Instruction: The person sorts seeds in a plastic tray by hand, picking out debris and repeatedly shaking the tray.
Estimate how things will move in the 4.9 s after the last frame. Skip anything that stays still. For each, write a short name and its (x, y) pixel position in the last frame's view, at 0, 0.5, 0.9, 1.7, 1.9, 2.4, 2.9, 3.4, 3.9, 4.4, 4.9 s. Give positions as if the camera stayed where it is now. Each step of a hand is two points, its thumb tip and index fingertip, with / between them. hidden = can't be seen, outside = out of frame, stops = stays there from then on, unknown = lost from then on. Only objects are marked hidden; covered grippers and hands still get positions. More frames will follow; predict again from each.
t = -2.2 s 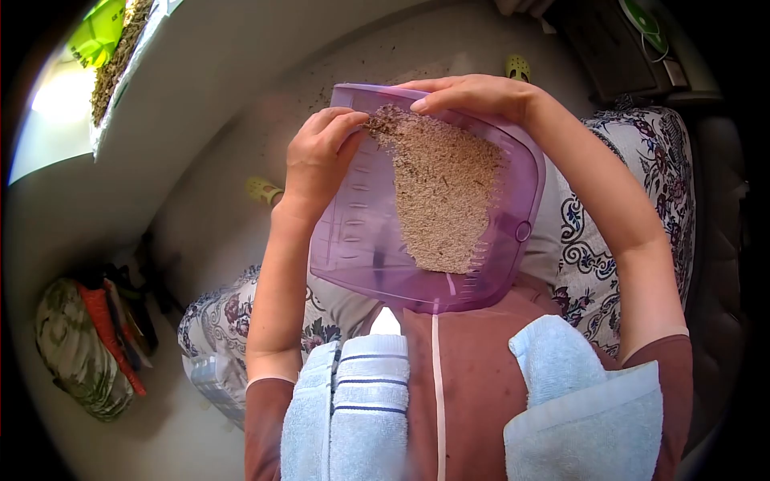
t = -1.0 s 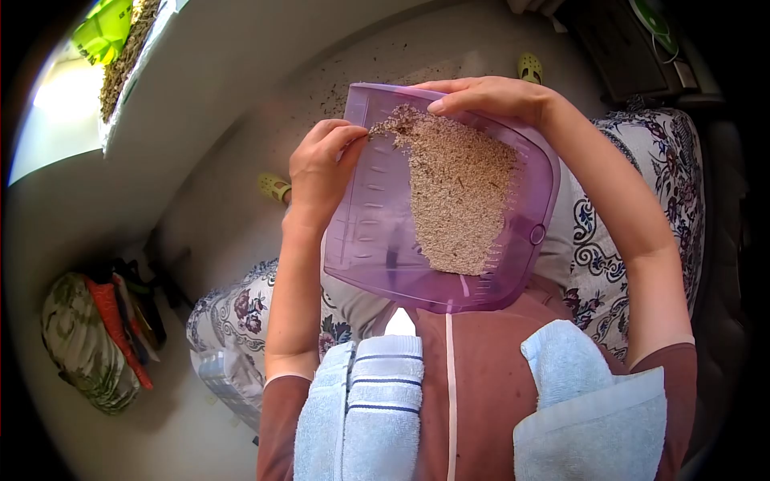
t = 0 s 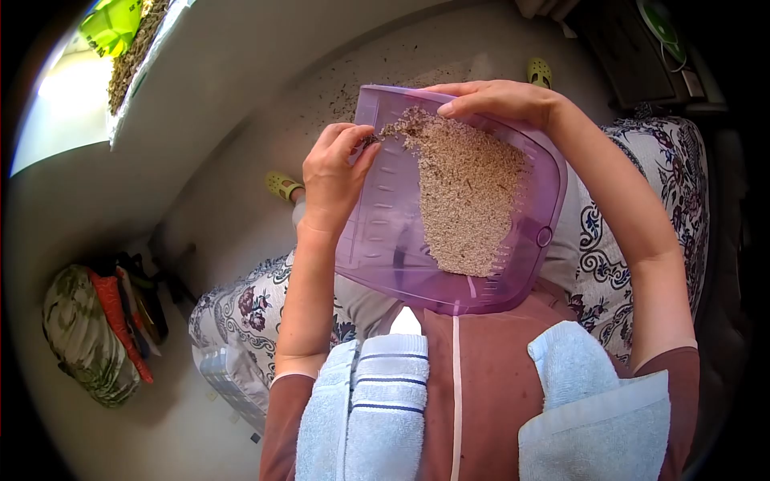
left hand: (375, 146)/(370, 130) (377, 150)/(372, 131) (381, 142)/(373, 134) (378, 125)/(364, 116) (346, 125)/(341, 117) (420, 130)/(420, 119) (394, 138)/(390, 133) (407, 140)/(404, 135) (372, 131)/(372, 125) (385, 134)/(381, 126) (366, 139)/(366, 132)

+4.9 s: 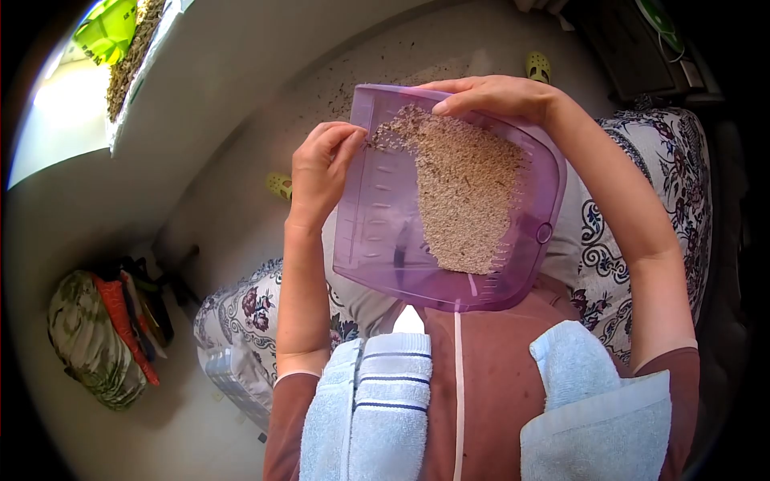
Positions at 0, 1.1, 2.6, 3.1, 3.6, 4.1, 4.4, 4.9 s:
left hand: (360, 138)/(360, 131) (359, 152)/(362, 134) (373, 148)/(371, 140) (378, 153)/(374, 146) (380, 150)/(380, 145) (334, 141)/(331, 129) (387, 147)/(384, 141) (293, 119)/(286, 97)

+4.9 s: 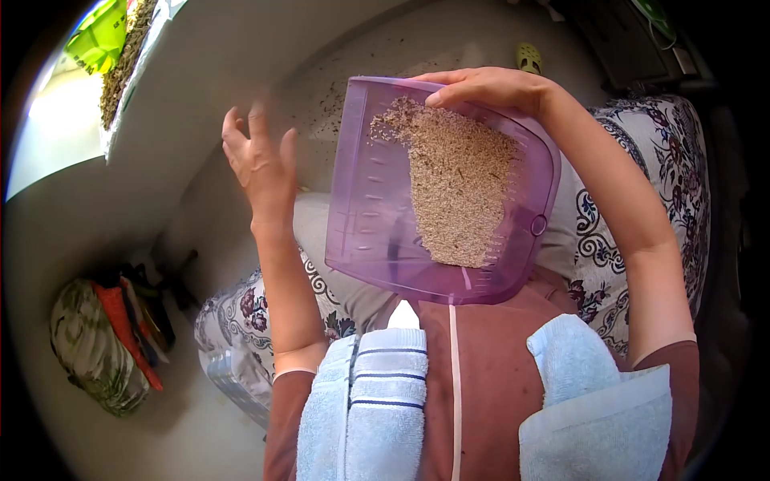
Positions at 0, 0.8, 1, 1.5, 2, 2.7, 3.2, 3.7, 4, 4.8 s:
left hand: (278, 119)/(270, 98) (446, 178)/(453, 172) (468, 180)/(469, 174) (482, 186)/(489, 177) (448, 180)/(456, 163) (439, 188)/(444, 175) (420, 159)/(425, 140) (453, 256)/(465, 245) (412, 238)/(425, 231) (307, 232)/(299, 226)
right hand: (429, 104)/(404, 94) (430, 102)/(404, 91) (427, 102)/(401, 93) (434, 100)/(408, 90) (430, 105)/(406, 92) (435, 104)/(407, 92) (431, 103)/(405, 94) (435, 102)/(410, 88) (435, 102)/(413, 86) (497, 88)/(467, 67)

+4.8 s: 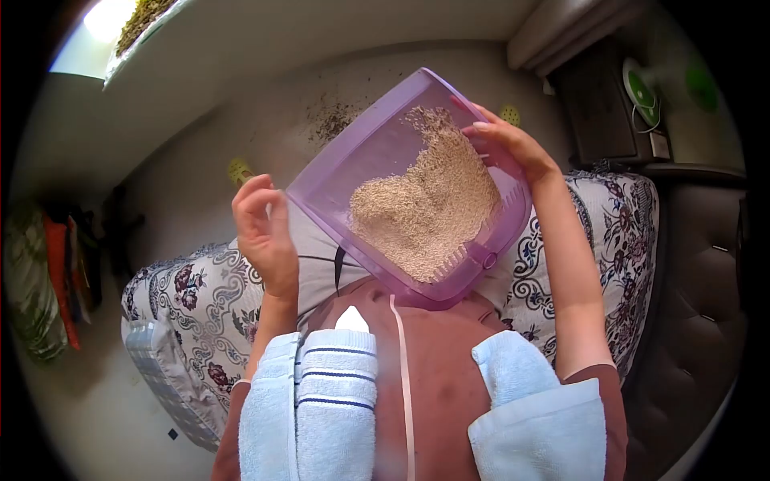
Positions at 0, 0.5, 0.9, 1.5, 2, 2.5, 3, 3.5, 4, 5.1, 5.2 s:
purple translucent plastic tray of seeds: (415, 192) (386, 160) (368, 170) (383, 171) (369, 178) (345, 184) (360, 167) (367, 170) (387, 166) (381, 159) (361, 167)
left hand: (283, 198)/(277, 190) (294, 144)/(327, 138) (280, 137)/(309, 140) (302, 146)/(328, 148) (284, 152)/(310, 157) (264, 162)/(287, 165) (276, 151)/(300, 152) (290, 149)/(311, 152) (304, 145)/(326, 149) (291, 154)/(315, 157) (275, 161)/(299, 163)
right hand: (477, 125)/(457, 105) (468, 122)/(464, 92) (436, 131)/(434, 112) (454, 128)/(448, 108) (430, 135)/(430, 114) (403, 138)/(405, 119) (422, 124)/(422, 109) (436, 128)/(433, 111) (450, 125)/(442, 110) (433, 109)/(425, 101) (410, 112)/(402, 102)

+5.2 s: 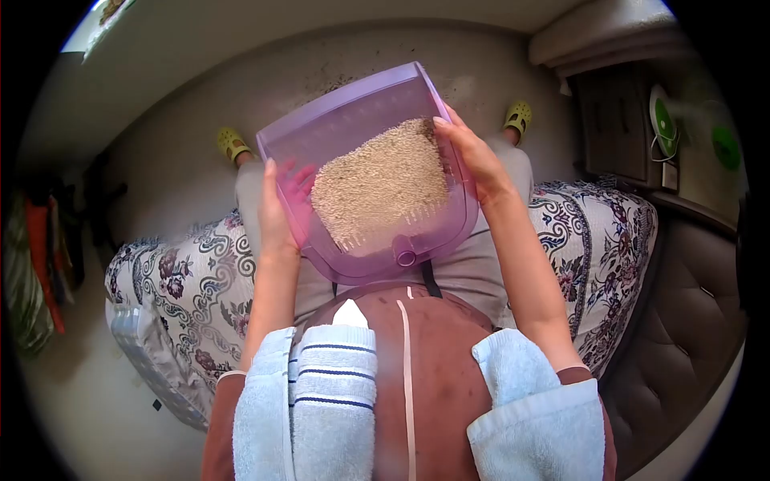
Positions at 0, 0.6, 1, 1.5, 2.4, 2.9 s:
purple translucent plastic tray of seeds: (371, 174) (394, 171) (414, 173) (432, 240) (427, 253) (426, 251)
left hand: (270, 159)/(298, 158) (292, 162)/(320, 160) (298, 193)/(328, 179) (371, 192)/(405, 178) (388, 157)/(408, 148) (400, 151)/(420, 143)
right hand: (437, 120)/(426, 102) (460, 109)/(446, 94) (483, 133)/(463, 84) (492, 188)/(442, 123) (481, 198)/(434, 142) (478, 195)/(432, 139)

